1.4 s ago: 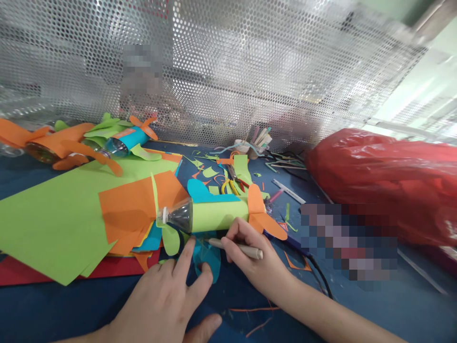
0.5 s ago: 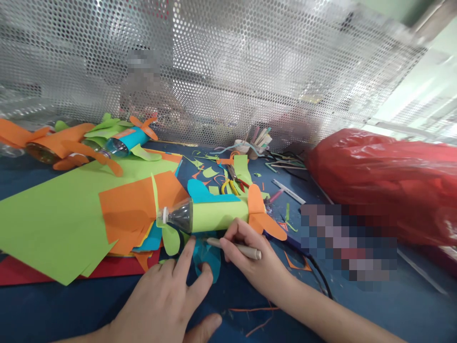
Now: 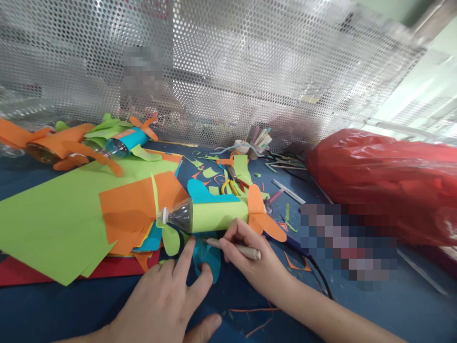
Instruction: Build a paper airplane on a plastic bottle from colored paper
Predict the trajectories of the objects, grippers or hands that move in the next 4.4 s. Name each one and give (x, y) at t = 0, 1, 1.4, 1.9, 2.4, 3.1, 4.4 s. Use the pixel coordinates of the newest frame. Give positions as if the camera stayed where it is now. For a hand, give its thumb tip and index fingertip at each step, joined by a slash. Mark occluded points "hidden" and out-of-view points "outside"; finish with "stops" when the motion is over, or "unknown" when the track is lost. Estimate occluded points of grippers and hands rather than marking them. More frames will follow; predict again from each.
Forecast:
gray marker pen: (234, 248) (245, 253) (243, 248) stops

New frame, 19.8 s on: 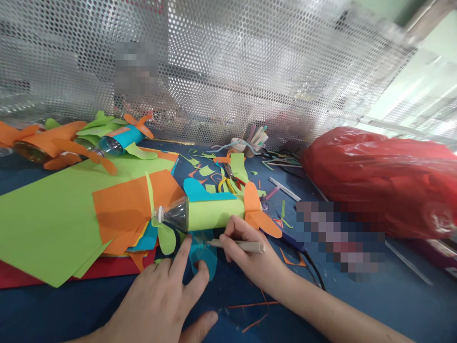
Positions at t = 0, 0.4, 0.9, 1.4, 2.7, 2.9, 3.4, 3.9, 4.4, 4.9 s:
left hand: (200, 300)/(203, 265) (199, 301)/(201, 266) (199, 301)/(202, 265) (198, 302)/(201, 266) (207, 304)/(200, 265) (211, 306)/(200, 266) (212, 314)/(199, 265) (206, 310)/(209, 266) (211, 314)/(206, 267) (210, 307)/(208, 264)

